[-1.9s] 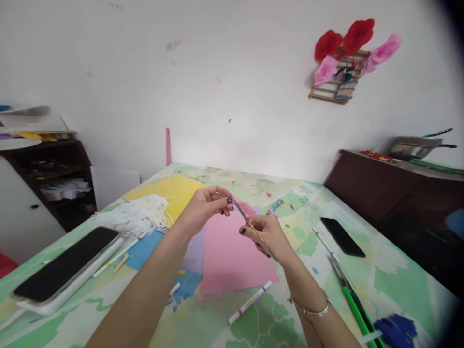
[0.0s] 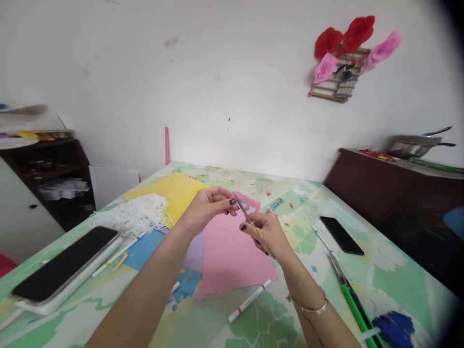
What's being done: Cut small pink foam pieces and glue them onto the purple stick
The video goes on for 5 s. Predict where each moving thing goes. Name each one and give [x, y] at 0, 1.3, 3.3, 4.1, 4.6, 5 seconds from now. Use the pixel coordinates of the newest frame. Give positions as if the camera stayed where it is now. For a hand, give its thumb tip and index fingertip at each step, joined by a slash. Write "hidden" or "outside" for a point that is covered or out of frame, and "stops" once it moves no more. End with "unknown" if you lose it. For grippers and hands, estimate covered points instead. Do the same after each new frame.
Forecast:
gold-handled scissors: [252, 223] [252, 223] [263, 216] [280, 219] [278, 220] [260, 231]
small pink foam piece: [236, 202] [236, 202] [256, 275] [255, 211] [256, 208] [248, 200]
left hand: [237, 201]/[232, 199] [237, 201]/[232, 198] [238, 238]/[234, 223] [256, 209]/[251, 205] [258, 208]/[255, 211] [253, 200]/[252, 206]
right hand: [236, 223]/[250, 233] [237, 223]/[251, 233] [251, 212]/[255, 226] [261, 212]/[260, 218] [258, 213]/[262, 222] [239, 228]/[256, 235]

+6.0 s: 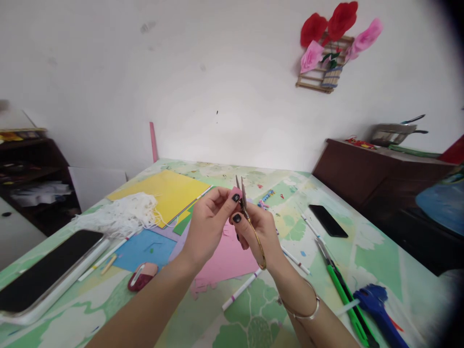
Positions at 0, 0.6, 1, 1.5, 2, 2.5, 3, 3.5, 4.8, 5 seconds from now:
right hand: [231, 214]/[234, 224] [233, 213]/[234, 223] [235, 213]/[238, 226] [233, 216]/[237, 224] [229, 219]/[238, 226] [229, 220]/[238, 227] [228, 221]/[244, 230] stops

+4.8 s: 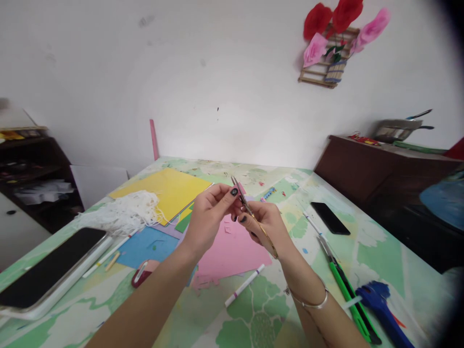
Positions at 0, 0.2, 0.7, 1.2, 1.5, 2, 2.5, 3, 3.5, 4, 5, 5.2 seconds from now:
right hand: [233, 216]/[248, 227] [232, 217]/[249, 227] [231, 218]/[244, 227] [230, 218]/[249, 227] [230, 219]/[250, 227] [231, 217]/[242, 224] stops

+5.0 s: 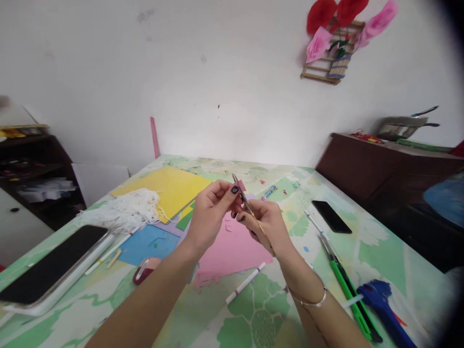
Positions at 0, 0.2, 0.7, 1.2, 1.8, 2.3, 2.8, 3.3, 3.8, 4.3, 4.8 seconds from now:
left hand: [241, 187]/[240, 193] [241, 187]/[241, 192] [239, 186]/[239, 192] [239, 186]/[239, 192] [239, 186]/[239, 191] [238, 184]/[238, 191] [236, 184]/[239, 192] [235, 183]/[236, 191] [234, 182]/[234, 192] [233, 181]/[233, 191] [230, 180]/[230, 191]
right hand: [231, 216]/[241, 222] [231, 215]/[240, 221] [232, 214]/[240, 221] [232, 214]/[245, 223] stops

